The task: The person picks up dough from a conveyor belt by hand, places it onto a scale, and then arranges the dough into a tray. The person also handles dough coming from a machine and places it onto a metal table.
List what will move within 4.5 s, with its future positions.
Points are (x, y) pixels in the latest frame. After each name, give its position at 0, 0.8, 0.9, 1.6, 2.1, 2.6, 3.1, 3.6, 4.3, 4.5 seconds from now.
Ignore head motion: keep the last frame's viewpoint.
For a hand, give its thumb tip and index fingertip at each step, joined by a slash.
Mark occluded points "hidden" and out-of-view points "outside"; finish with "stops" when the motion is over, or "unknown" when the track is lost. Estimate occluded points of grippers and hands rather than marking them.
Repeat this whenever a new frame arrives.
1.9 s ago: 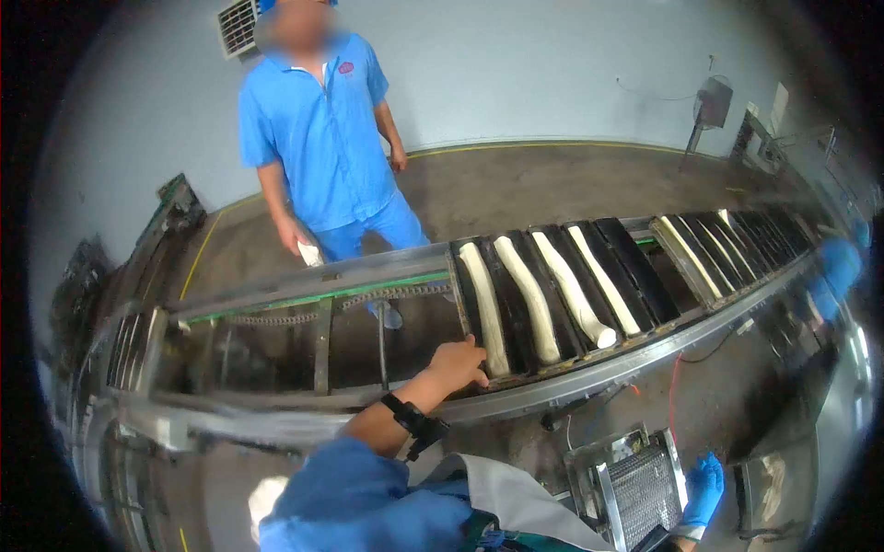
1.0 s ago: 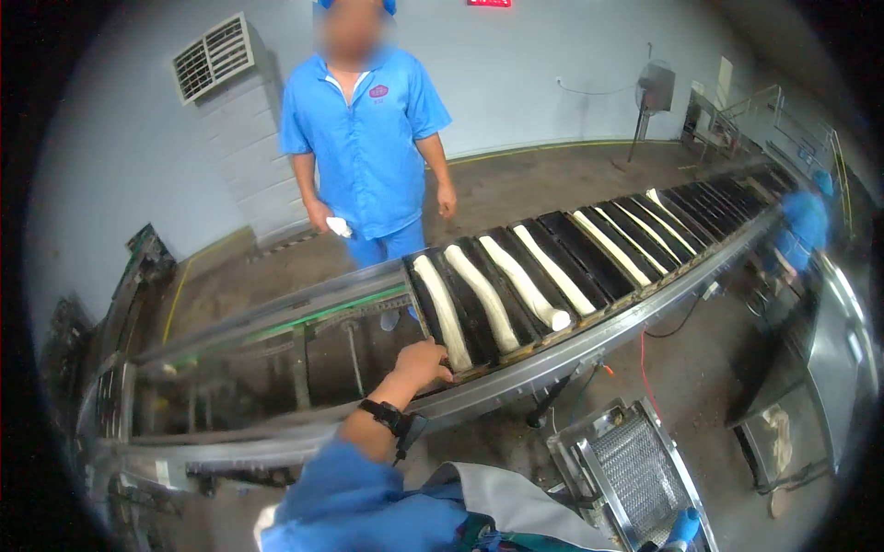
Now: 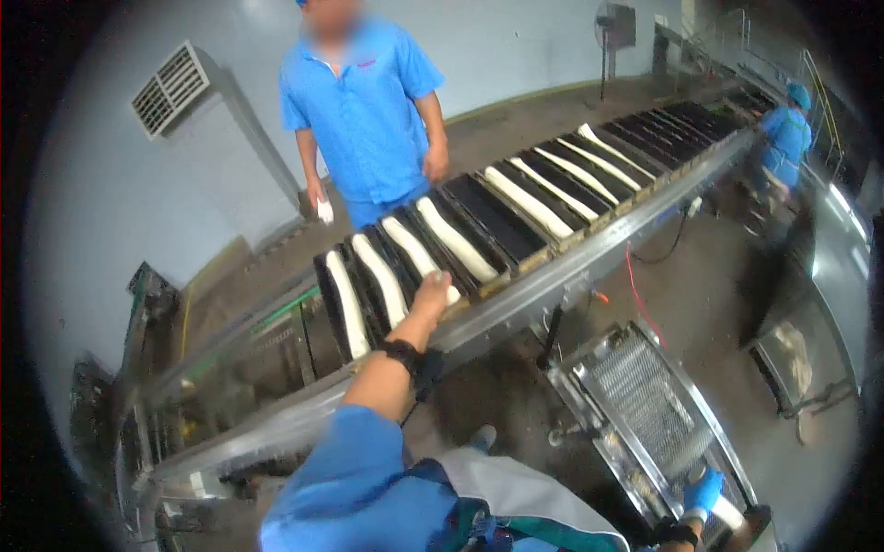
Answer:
black five-slot baking tray: (425, 266) (425, 266) (425, 266) (303, 308) (270, 339) (270, 341) (192, 346) stops
black five-slot baking tray: (580, 179) (580, 179) (580, 179) (580, 179) (580, 179) (580, 179) (580, 179) (580, 179) (334, 301) (336, 311)
long white dough log: (417, 254) (342, 273) (323, 273) (268, 329) (268, 329) (268, 329) (268, 329) (268, 329) hidden hidden
long white dough log: (722, 508) (381, 232) (325, 281) stops
long white dough log: hidden hidden hidden (720, 521) (729, 503) (729, 479) (744, 424) (490, 212) (454, 245) (454, 245)
left hand: (445, 273)/(436, 272) (400, 317)/(396, 294) (391, 318)/(388, 300) (446, 325)/(437, 328) (392, 334)/(381, 345) (338, 331)/(329, 327) (419, 282)/(413, 270) (463, 262)/(460, 259) (476, 303)/(461, 286) (474, 316)/(453, 302)
right hand: (694, 483)/(706, 472) (551, 273)/(565, 231) (519, 316)/(520, 280) (722, 469)/(731, 450) (707, 451)/(711, 442) (725, 486)/(736, 472) (730, 437)/(739, 433) (596, 254)/(604, 221) (718, 393)/(719, 385) (735, 417)/(743, 408)

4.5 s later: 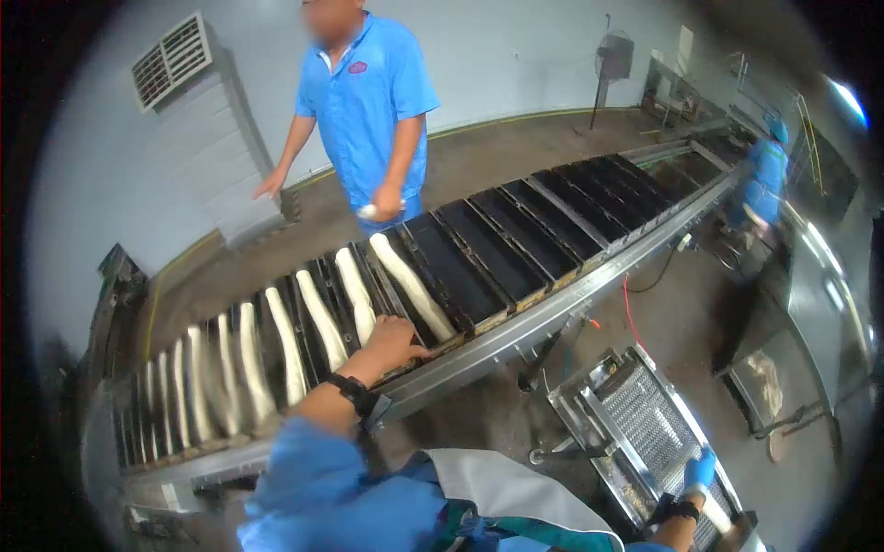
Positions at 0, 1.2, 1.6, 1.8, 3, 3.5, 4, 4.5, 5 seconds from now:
black five-slot baking tray: (283, 352) (188, 388) (188, 388) (188, 388) (188, 388) (188, 388) (188, 388) (188, 388) hidden
black five-slot baking tray: (483, 262) (484, 267) (468, 257) (477, 263) (489, 244) (486, 249) (492, 247) (471, 262) (447, 264)
long white dough log: (709, 502) (574, 318) (391, 283) stops
long white dough log: hidden hidden hidden hidden (664, 373) (432, 267) stops
left hand: (426, 356)/(406, 339) (439, 352)/(419, 326) (437, 351)/(415, 328) (438, 350)/(419, 327) (459, 329)/(447, 317) (463, 330)/(452, 317) (455, 331)/(444, 315) (421, 349)/(409, 329) (383, 354)/(368, 336)
right hand: (695, 458)/(703, 449) (690, 329)/(697, 303) (584, 378)/(586, 366) (620, 437)/(624, 430) (746, 357)/(756, 341) (620, 350)/(623, 329) (661, 492)/(666, 491) (667, 530)/(673, 527) (780, 445)/(792, 426)

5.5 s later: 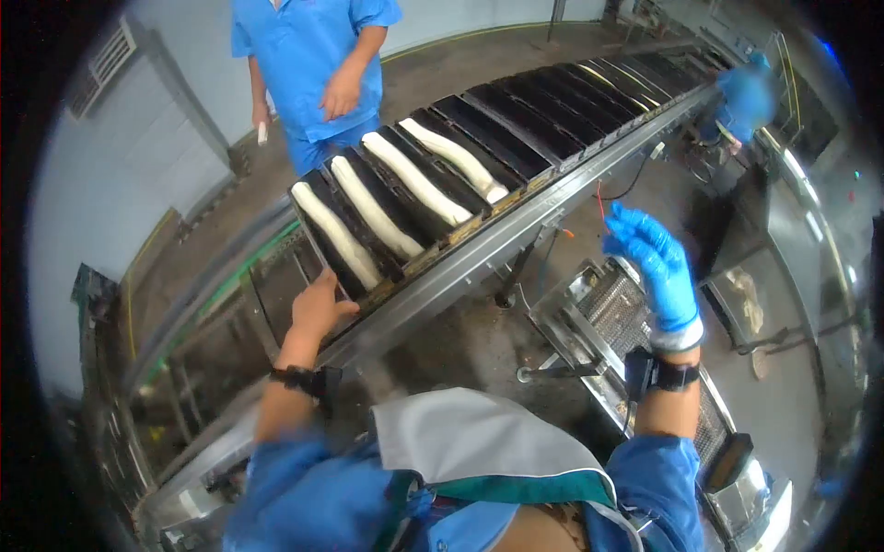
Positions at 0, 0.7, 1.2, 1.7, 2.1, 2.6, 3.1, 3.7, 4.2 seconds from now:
black five-slot baking tray: (414, 186) (356, 231) (340, 237) (337, 256) (324, 265) (295, 275) (234, 313) (234, 313) hidden
black five-slot baking tray: (552, 113) (552, 113) (552, 113) (552, 113) (552, 113) (552, 113) (438, 183) (329, 247) (424, 173)
long white dough log: (416, 179) (340, 229) (321, 256) (321, 256) (321, 256) (321, 256) (321, 256) (321, 256) hidden
long white dough log: (456, 156) (456, 156) (395, 211) (375, 222) (335, 226) (335, 226) (335, 226) (335, 226) hidden
long white dough log: hidden hidden (714, 430) (775, 332) (421, 193) (348, 212) (348, 212) (348, 212) hidden
left hand: (351, 308)/(331, 274) (379, 265)/(379, 265) (380, 269)/(373, 267) (433, 281)/(419, 277) (406, 294)/(405, 287) (404, 277)/(406, 273) (410, 306)/(394, 308) (256, 369)/(236, 353) (261, 278)/(260, 270)
right hand: (633, 244)/(621, 214) (695, 412)/(704, 406) (711, 432)/(720, 427) (813, 342)/(828, 325) (601, 255)/(595, 202) (615, 280)/(607, 253) (555, 253)/(544, 238) (472, 213)/(463, 203) (598, 191)/(597, 181)

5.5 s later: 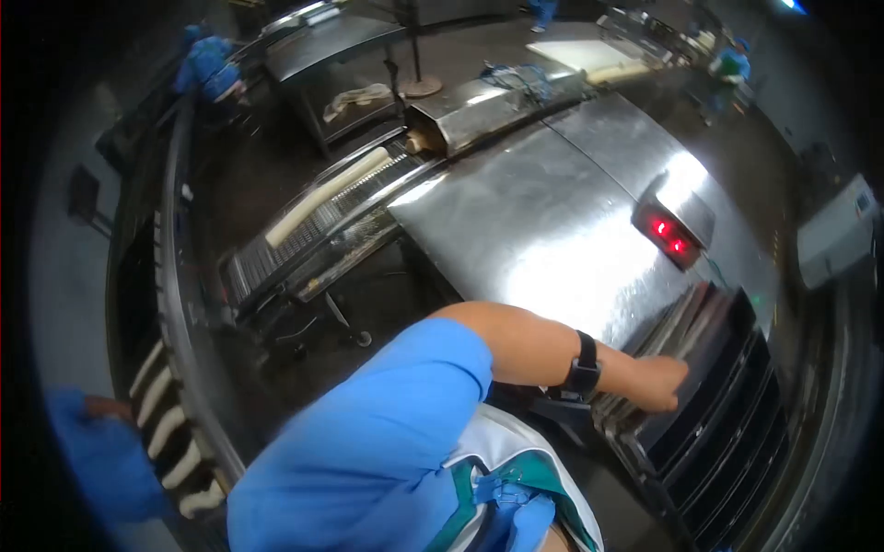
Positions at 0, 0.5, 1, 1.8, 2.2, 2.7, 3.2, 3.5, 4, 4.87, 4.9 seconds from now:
black five-slot baking tray: (135, 297) (135, 297) (135, 297) (135, 297) (135, 297) (190, 401) (180, 390) (178, 382) (196, 404) (212, 427) (208, 428)
long white dough log: (326, 195) (315, 237) (333, 270) (234, 478) (242, 496) (233, 478) (227, 476) (224, 465) (242, 474) stops
long white dough log: hidden (413, 183) (413, 183) (444, 200) (369, 155) (200, 397) (225, 438) stops
long white dough log: hidden hidden hidden hidden hidden hidden (470, 154) (463, 169) (310, 219) (203, 427) (203, 427)
left hand: (669, 392)/(672, 379) (347, 239)/(331, 223) (339, 285)/(333, 273) (219, 458)/(219, 472) (242, 465)/(231, 470) (259, 438)/(252, 443) (243, 434)/(247, 440) (239, 420)/(245, 423) (254, 434)/(256, 435) (271, 452)/(272, 451) (269, 452)/(270, 452)
right hand: (725, 551)/(729, 548) (786, 376)/(798, 351) (500, 204)/(493, 196) (427, 219)/(422, 205) (359, 174)/(358, 166) (161, 310)/(154, 307) (394, 180)/(387, 175) (457, 189)/(454, 178) (329, 156)/(332, 149) (353, 251)/(347, 249) (365, 244)/(360, 242)

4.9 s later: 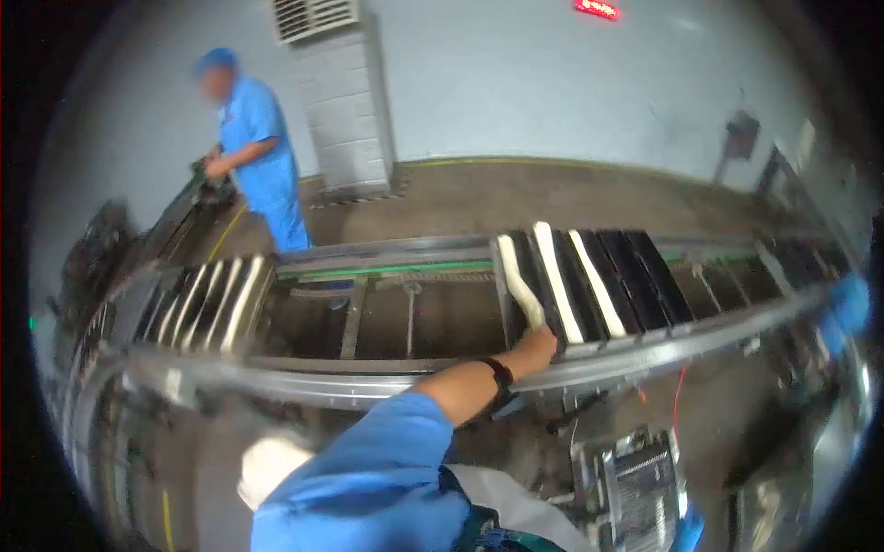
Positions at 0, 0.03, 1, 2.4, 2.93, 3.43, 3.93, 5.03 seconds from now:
black five-slot baking tray: (591, 287) (591, 280) hidden (504, 310) (432, 311) (404, 281) (383, 266) (365, 286)
long white dough log: hidden hidden hidden outside (524, 535) (486, 424) (372, 257) (394, 286)

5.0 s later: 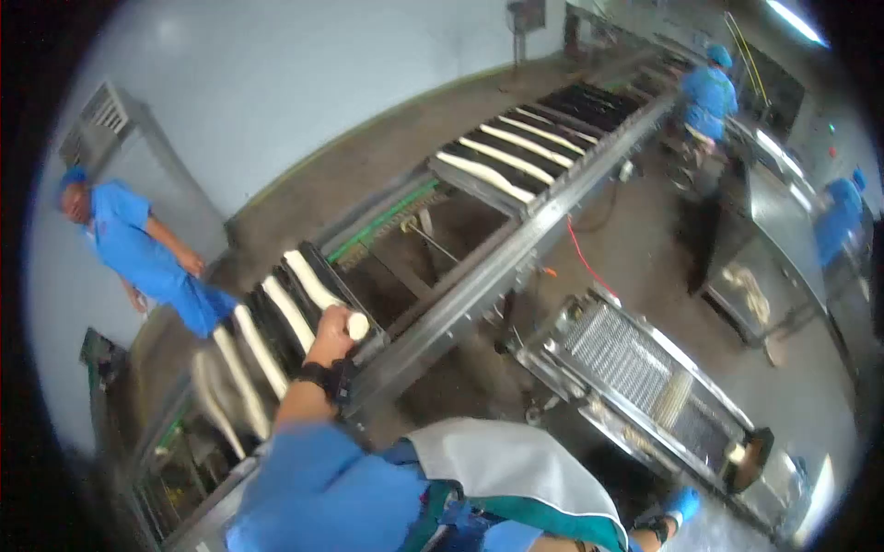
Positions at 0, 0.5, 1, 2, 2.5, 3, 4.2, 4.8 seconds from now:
black five-slot baking tray: (276, 345) (239, 356) hidden hidden hidden hidden hidden hidden
black five-slot baking tray: (514, 155) (514, 155) (514, 155) (586, 99) (566, 93) (546, 120) (587, 87) (569, 93)
long white dough log: (320, 293) (292, 282) (79, 172) (79, 172) (79, 172) (79, 172) hidden hidden
long white dough log: (736, 453) hidden hidden (841, 232) (692, 34) (677, 64) stops
long white dough log: hidden hidden hidden hidden hidden hidden (633, 80) (615, 87)

